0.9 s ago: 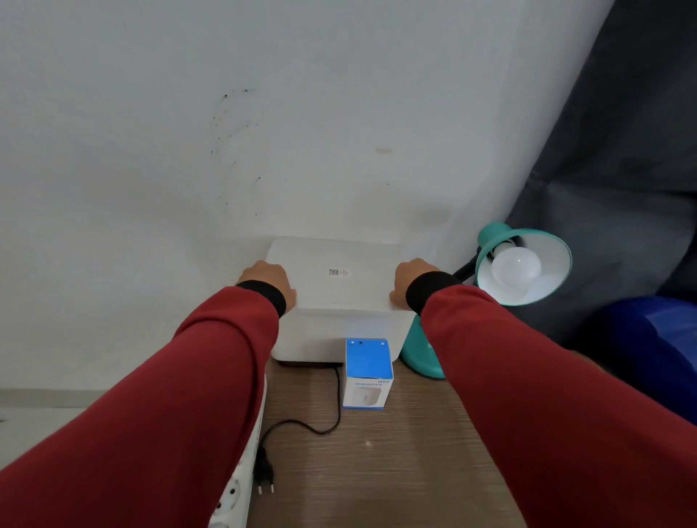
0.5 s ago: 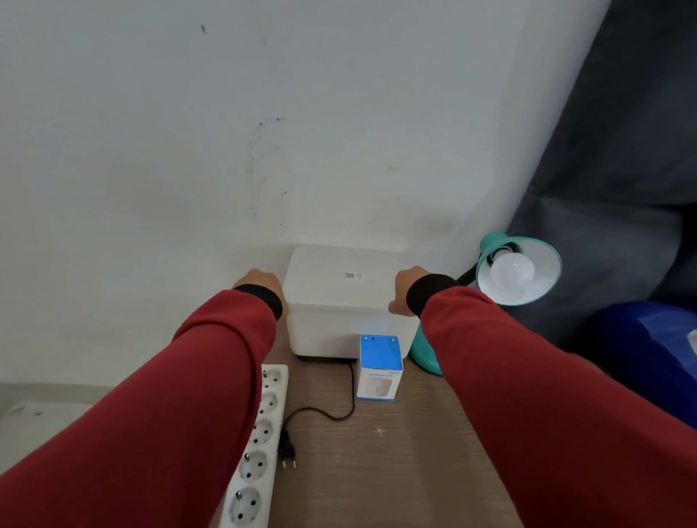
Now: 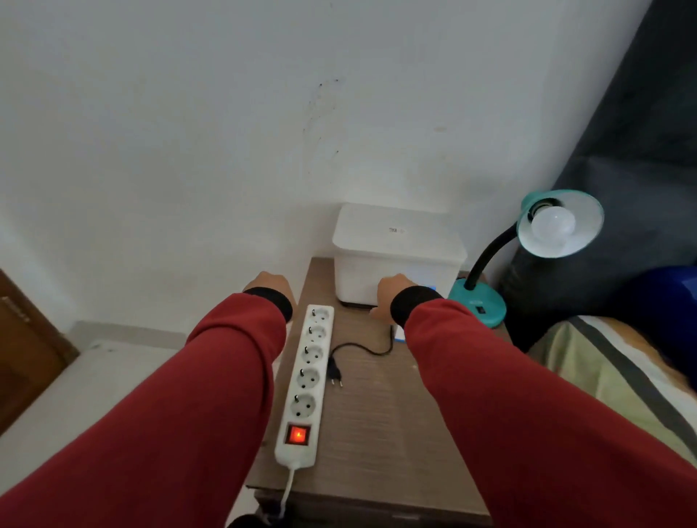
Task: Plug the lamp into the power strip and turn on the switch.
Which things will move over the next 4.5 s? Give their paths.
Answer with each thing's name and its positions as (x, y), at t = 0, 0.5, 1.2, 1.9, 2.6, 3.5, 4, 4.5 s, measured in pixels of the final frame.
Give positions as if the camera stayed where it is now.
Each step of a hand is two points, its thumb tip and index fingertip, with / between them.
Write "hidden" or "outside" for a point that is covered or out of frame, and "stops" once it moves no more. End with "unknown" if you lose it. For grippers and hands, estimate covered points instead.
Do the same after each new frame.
black lamp plug: (333, 372) (333, 372) (346, 345) (309, 347) (309, 352) stops
left hand: (284, 300)/(275, 301) (304, 362)/(291, 353) (301, 370)/(296, 355) (300, 368)/(296, 353) (299, 368)/(295, 352) (335, 315)/(324, 310) (452, 282)/(441, 277) (473, 311)/(471, 303)
right hand: (374, 306)/(385, 297) (327, 369)/(332, 351) (344, 351)/(340, 307) (307, 347)/(314, 333) (310, 353)/(313, 337) (404, 312)/(408, 305) (503, 302)/(510, 290) (486, 319)/(483, 304)

